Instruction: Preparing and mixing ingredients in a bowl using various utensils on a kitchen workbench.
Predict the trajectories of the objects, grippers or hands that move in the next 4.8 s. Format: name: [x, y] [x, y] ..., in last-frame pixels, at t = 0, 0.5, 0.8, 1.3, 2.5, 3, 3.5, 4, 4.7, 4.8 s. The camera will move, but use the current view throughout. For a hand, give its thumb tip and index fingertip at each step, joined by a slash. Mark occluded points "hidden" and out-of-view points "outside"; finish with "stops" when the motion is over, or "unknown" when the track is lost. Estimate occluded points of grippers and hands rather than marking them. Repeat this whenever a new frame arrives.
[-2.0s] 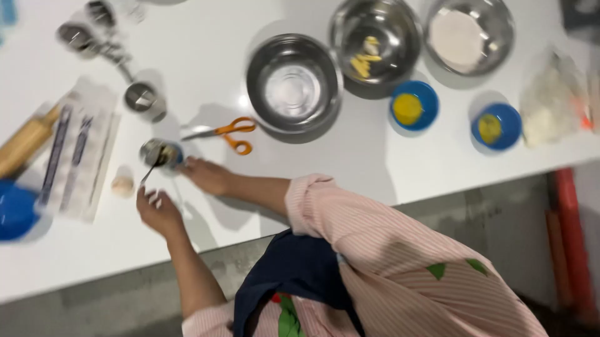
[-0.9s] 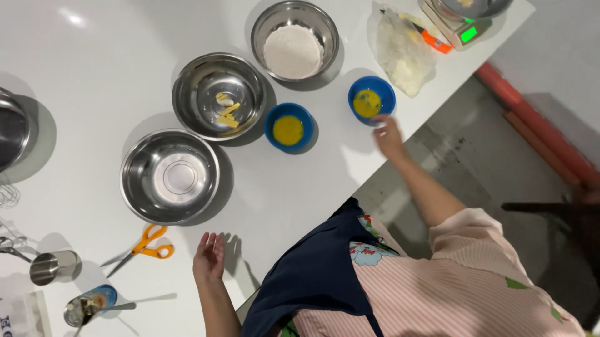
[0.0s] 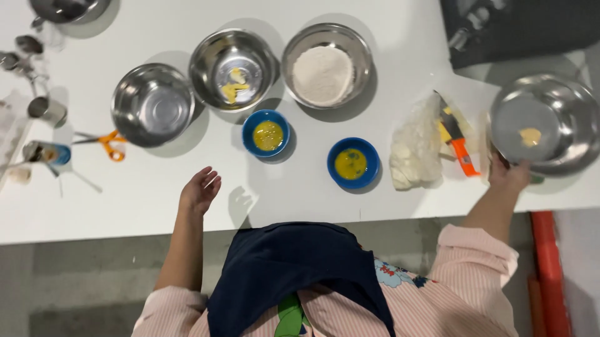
steel mixing bowl with butter and liquid: [546, 124] [500, 119] [399, 116] [212, 199] [107, 218] [107, 218] [119, 220] [123, 219] [140, 215] [137, 215]
metal fork: [48, 166] [48, 166] [48, 166] [48, 166] [162, 189] [196, 213] [195, 215] [202, 214] [201, 214] [195, 215]
left hand: [204, 172]/[210, 170] [204, 191]/[210, 187] [181, 210]/[184, 206] [81, 204]/[95, 201] [193, 215]/[203, 217] [174, 211]/[168, 204] [180, 218]/[178, 205] [182, 216]/[181, 204] [190, 215]/[187, 202] [190, 217]/[188, 204]
right hand: [532, 154]/[519, 156] [525, 142]/[524, 138] [463, 145]/[463, 128] [324, 193]/[325, 182] [220, 207]/[221, 198] [245, 220]/[240, 209] [242, 221]/[232, 208] [246, 224]/[238, 208] [238, 223]/[235, 209] [236, 215]/[233, 208]

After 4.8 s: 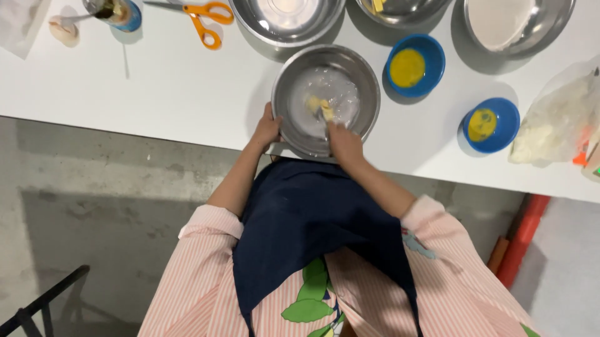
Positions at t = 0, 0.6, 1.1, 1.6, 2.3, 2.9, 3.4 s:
metal fork: [323, 120] [327, 103] [316, 118] [334, 130] [328, 121] [332, 133] [343, 115]

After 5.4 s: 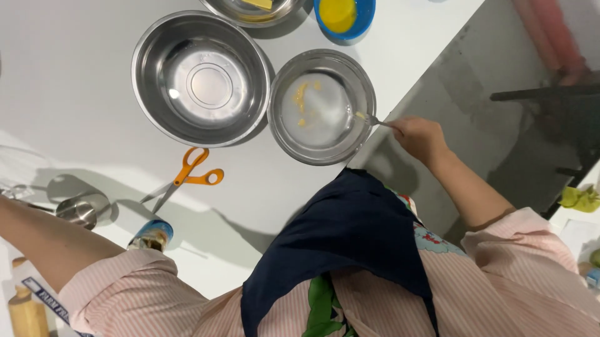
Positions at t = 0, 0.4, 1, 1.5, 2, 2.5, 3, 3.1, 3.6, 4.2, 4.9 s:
metal fork: [378, 122] [406, 137] [393, 217] [358, 178] [323, 158] [320, 168] [319, 171] [320, 170] [321, 187] [271, 176] [269, 213]
wire whisk: hidden hidden [326, 173] [326, 130] [332, 121] [319, 127] [321, 115] [324, 131] [327, 100] [342, 100] [336, 104]
right hand: [396, 128]/[391, 124] [386, 125]/[377, 115] [350, 181]/[333, 170] [333, 152]/[323, 146] [343, 129]/[336, 119] [336, 135]/[326, 122] [340, 125]/[326, 113] [342, 133]/[325, 123] [348, 110]/[331, 97] [365, 105]/[352, 96] [343, 103]/[341, 95]

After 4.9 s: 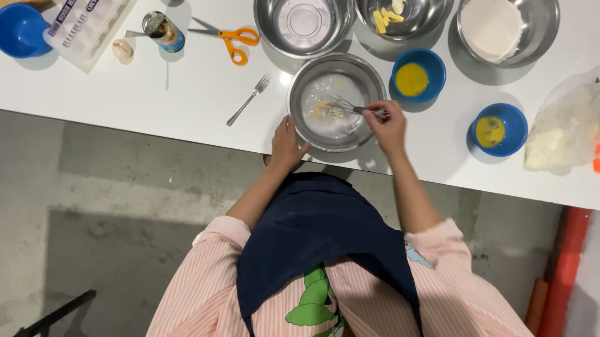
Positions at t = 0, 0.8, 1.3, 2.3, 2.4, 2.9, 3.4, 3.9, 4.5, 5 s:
wire whisk: [357, 110] [362, 100] [344, 86] [357, 96] [356, 100] [355, 106] [362, 107] [373, 105] [363, 94] [371, 96]
left hand: [307, 141]/[291, 114] [311, 150]/[295, 120] [310, 156]/[296, 122] [298, 147]/[286, 121] [289, 148]/[277, 123] [278, 148]/[265, 134] [277, 140]/[264, 130] [277, 140]/[266, 130] stops
right hand: [363, 114]/[367, 108] [359, 97]/[358, 96] [349, 81]/[350, 80] [352, 85]/[362, 88] [353, 90]/[362, 94] [351, 97]/[359, 103] [363, 96]/[370, 103] [375, 96]/[380, 102] [365, 84]/[369, 90] [371, 87]/[375, 91]

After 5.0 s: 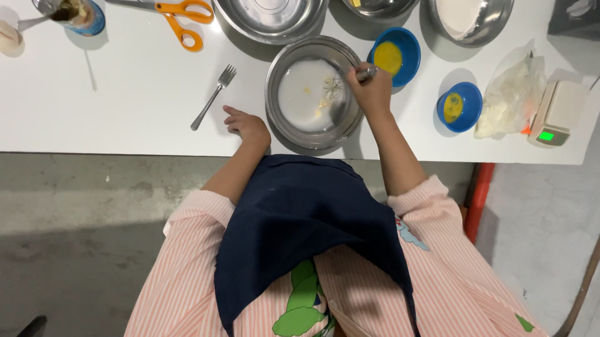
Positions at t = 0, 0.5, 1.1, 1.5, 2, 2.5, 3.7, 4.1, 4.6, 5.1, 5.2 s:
wire whisk: [350, 80] [351, 90] [347, 84] [341, 100] [359, 95] [336, 93] [318, 109] [336, 97] [324, 100] [319, 116] [335, 106]
left hand: [248, 128]/[235, 115] [247, 127]/[237, 116] [249, 127]/[239, 115] [253, 126]/[241, 113] [254, 123]/[248, 100] [254, 121]/[252, 88] [260, 128]/[248, 81] [262, 120]/[244, 82] stops
right hand: [350, 70]/[354, 74] [353, 77]/[357, 84] [356, 79]/[355, 82] [343, 96]/[343, 96] [353, 98]/[353, 99] [339, 100]/[340, 95] [333, 115]/[322, 108] [353, 109]/[342, 93] [352, 122]/[338, 104] [350, 130]/[339, 117] [353, 120]/[340, 104]

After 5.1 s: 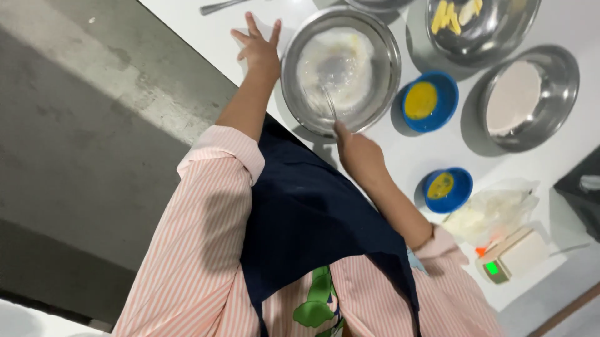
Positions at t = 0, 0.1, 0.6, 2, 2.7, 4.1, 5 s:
wire whisk: [330, 107] [351, 107] [335, 106] [369, 74] [359, 85] [352, 108] [355, 107]
left hand: [267, 71]/[276, 21] [266, 69]/[277, 20] [264, 74]/[274, 16] [273, 91]/[277, 24] [270, 94]/[278, 34] [268, 88]/[275, 33] [270, 88]/[274, 37]
right hand: [349, 138]/[346, 119] [359, 130]/[356, 108] [353, 135]/[352, 114] [377, 109]/[373, 90] [371, 114]/[366, 97] [363, 133]/[362, 116] [357, 126]/[359, 111]

